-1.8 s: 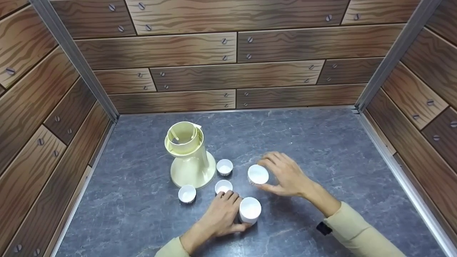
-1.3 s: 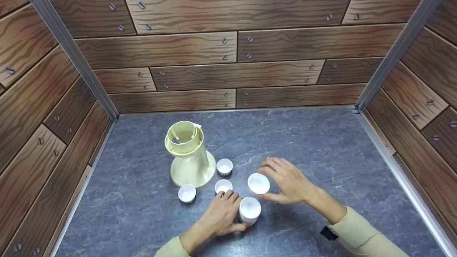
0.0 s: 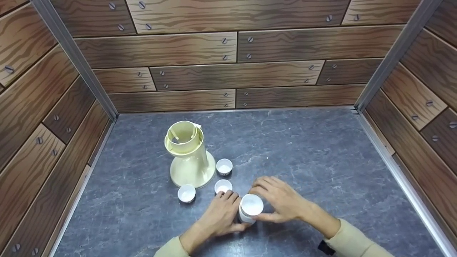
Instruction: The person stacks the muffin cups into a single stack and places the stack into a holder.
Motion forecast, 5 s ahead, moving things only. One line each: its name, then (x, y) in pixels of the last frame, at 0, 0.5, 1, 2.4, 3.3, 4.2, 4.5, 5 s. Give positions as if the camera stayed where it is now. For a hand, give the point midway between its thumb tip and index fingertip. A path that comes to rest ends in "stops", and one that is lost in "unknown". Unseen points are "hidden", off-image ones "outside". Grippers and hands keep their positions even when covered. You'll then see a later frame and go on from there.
left hand: (252, 214) (252, 214) (252, 214) (252, 214) (237, 199) (231, 190) (230, 191) (229, 193)

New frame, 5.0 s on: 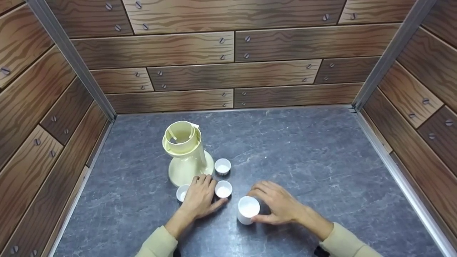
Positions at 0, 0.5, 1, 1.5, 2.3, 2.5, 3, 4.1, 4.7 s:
white muffin cup: (224, 189) (225, 190) (226, 190) (227, 192) (228, 194) (229, 194) (228, 197) (234, 200) (243, 204)
left hand: (227, 193) (228, 194) (231, 192) (232, 194) (234, 196) (235, 196) (234, 199) (240, 203) (248, 206)

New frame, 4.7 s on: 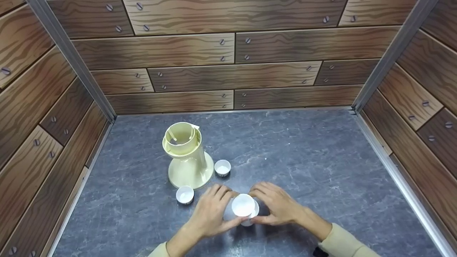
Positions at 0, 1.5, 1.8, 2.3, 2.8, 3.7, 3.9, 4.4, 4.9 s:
left hand: (249, 207) (253, 209) (253, 209) (253, 208) (252, 208) (250, 209) (244, 208) (229, 205) (214, 200)

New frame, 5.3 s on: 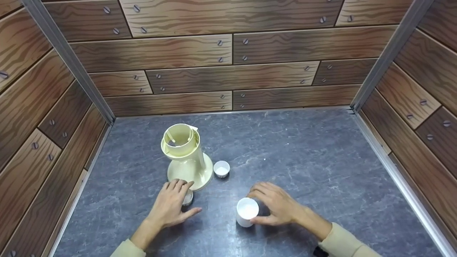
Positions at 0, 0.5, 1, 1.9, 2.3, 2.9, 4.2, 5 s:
white muffin cup: (186, 197) (186, 197) (186, 197) (185, 197) (186, 198) (195, 200) (217, 204) (225, 204)
left hand: (205, 197) (198, 194) (196, 196) (193, 198) (194, 199) (203, 201) (224, 205) (232, 205)

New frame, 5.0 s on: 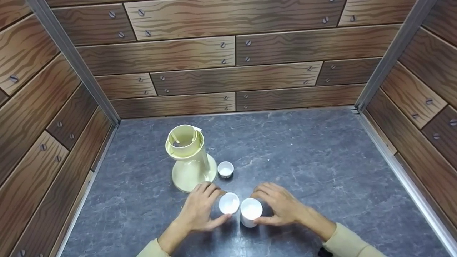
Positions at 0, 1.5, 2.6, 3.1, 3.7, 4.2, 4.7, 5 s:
white muffin cup: (229, 203) (236, 204) (247, 205) (249, 206) (251, 208) stops
left hand: (236, 205) (243, 205) (253, 206) (256, 207) stops

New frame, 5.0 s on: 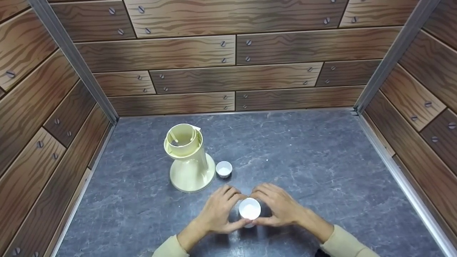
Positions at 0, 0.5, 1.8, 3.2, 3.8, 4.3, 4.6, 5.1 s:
left hand: (255, 210) (255, 210) (234, 191) (235, 171) (234, 171) (233, 172) (233, 173) (235, 177)

